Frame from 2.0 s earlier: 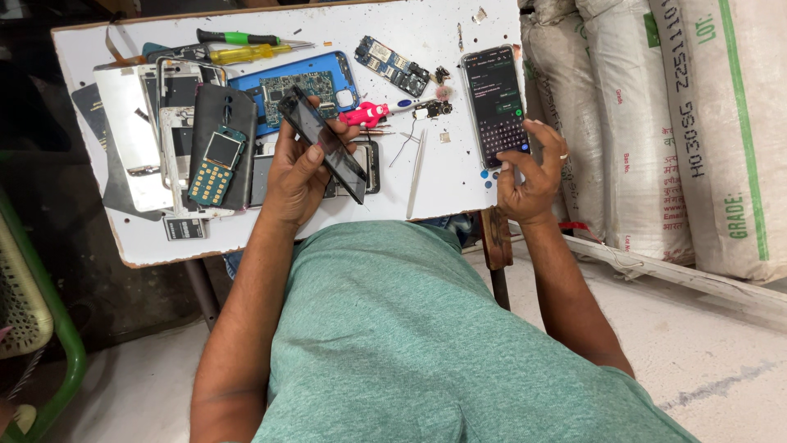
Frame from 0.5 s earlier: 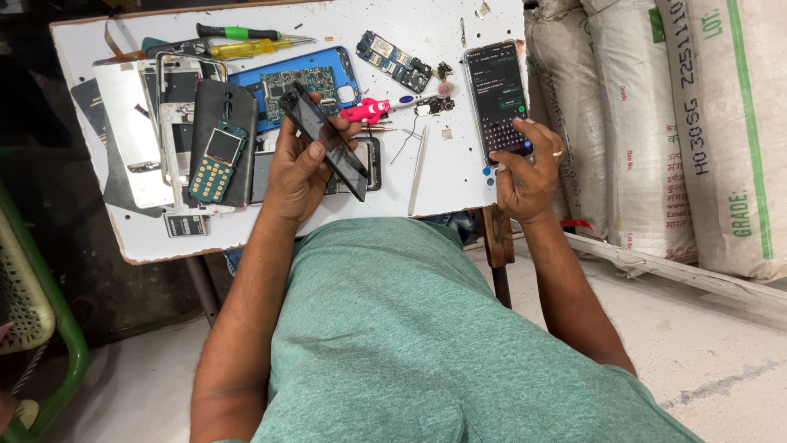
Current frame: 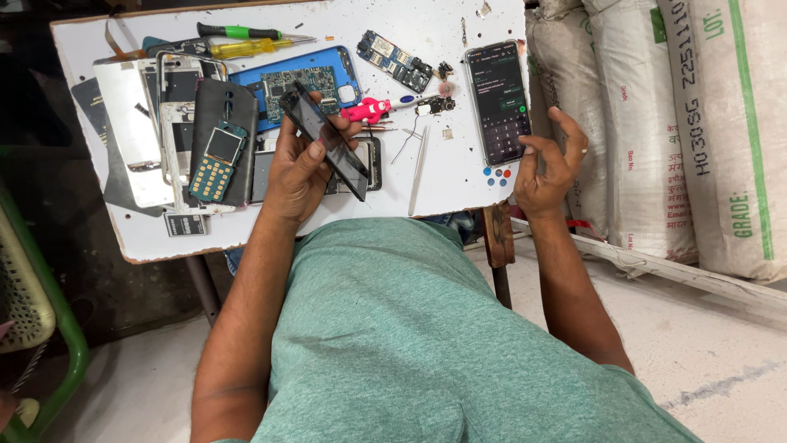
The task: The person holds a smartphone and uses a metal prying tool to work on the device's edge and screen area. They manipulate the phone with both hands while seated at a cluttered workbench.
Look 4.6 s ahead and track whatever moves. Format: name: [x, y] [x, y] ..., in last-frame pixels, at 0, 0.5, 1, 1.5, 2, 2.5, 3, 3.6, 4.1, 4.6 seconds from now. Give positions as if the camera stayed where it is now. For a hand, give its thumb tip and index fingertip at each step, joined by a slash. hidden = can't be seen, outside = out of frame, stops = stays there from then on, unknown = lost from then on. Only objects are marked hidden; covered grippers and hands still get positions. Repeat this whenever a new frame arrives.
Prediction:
right hand: [531, 147]/[520, 141] [507, 152]/[491, 142] [536, 142]/[524, 135] [528, 146]/[517, 138] [522, 145]/[512, 136] [520, 145]/[509, 138] [510, 161]/[502, 155] [528, 169]/[515, 176] [533, 155]/[535, 170] [529, 158]/[528, 158]

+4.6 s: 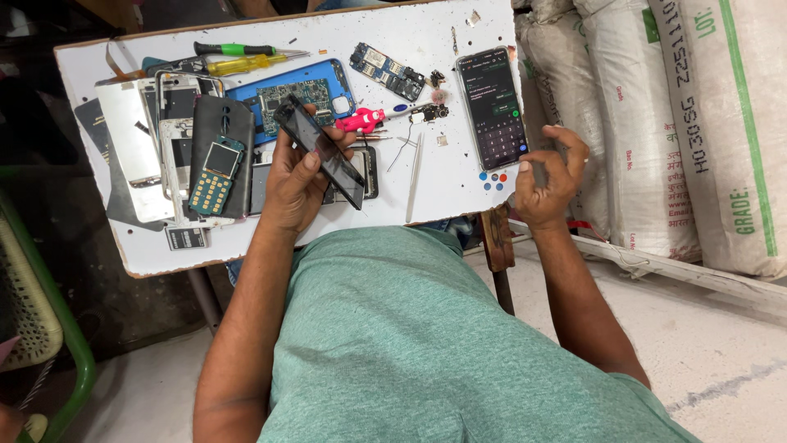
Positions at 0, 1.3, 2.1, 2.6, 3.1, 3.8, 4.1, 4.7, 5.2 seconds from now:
right hand: [526, 163]/[525, 163] [536, 161]/[530, 159] [539, 170]/[529, 167] [532, 159]/[523, 153] [529, 161]/[517, 155] [523, 164]/[518, 160] [508, 170]/[503, 166] [522, 165]/[520, 170] [525, 165]/[515, 158]

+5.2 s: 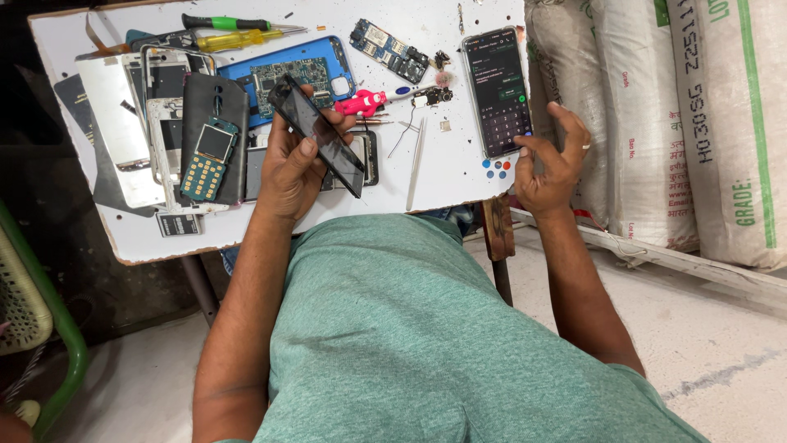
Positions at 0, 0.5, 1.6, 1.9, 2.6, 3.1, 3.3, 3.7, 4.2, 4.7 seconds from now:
right hand: [528, 150]/[518, 143] [510, 156]/[503, 150] [508, 155]/[499, 150] [513, 153]/[499, 146] [543, 134]/[527, 123] [516, 145]/[500, 133] [514, 144]/[498, 134] [534, 147]/[525, 140] [524, 147]/[512, 137] [532, 133]/[521, 126]

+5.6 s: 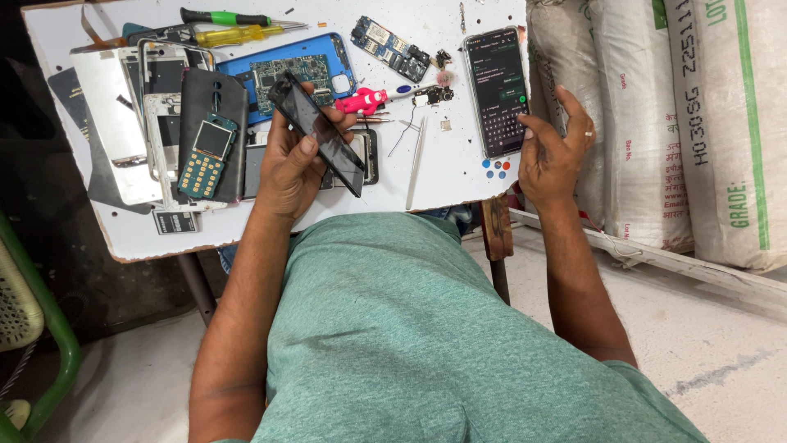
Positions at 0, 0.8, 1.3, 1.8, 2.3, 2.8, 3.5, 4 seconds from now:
right hand: [532, 132]/[520, 121] [533, 127]/[522, 126] [536, 136]/[527, 129] [527, 134]/[531, 141] [544, 139]/[533, 145] [529, 137]/[527, 129] [528, 146]/[518, 137] [523, 142]/[509, 131]

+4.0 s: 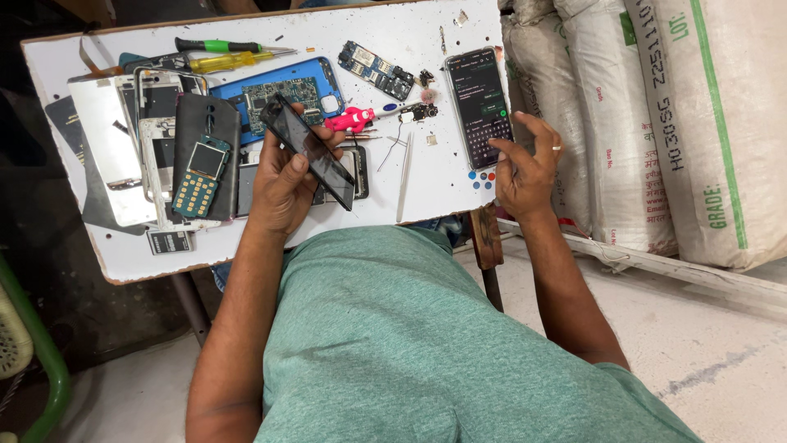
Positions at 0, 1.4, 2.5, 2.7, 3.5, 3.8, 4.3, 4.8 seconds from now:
right hand: [506, 154]/[492, 144] [488, 156]/[528, 104] [489, 152]/[513, 108] [488, 152]/[511, 109] [494, 152]/[513, 110] stops

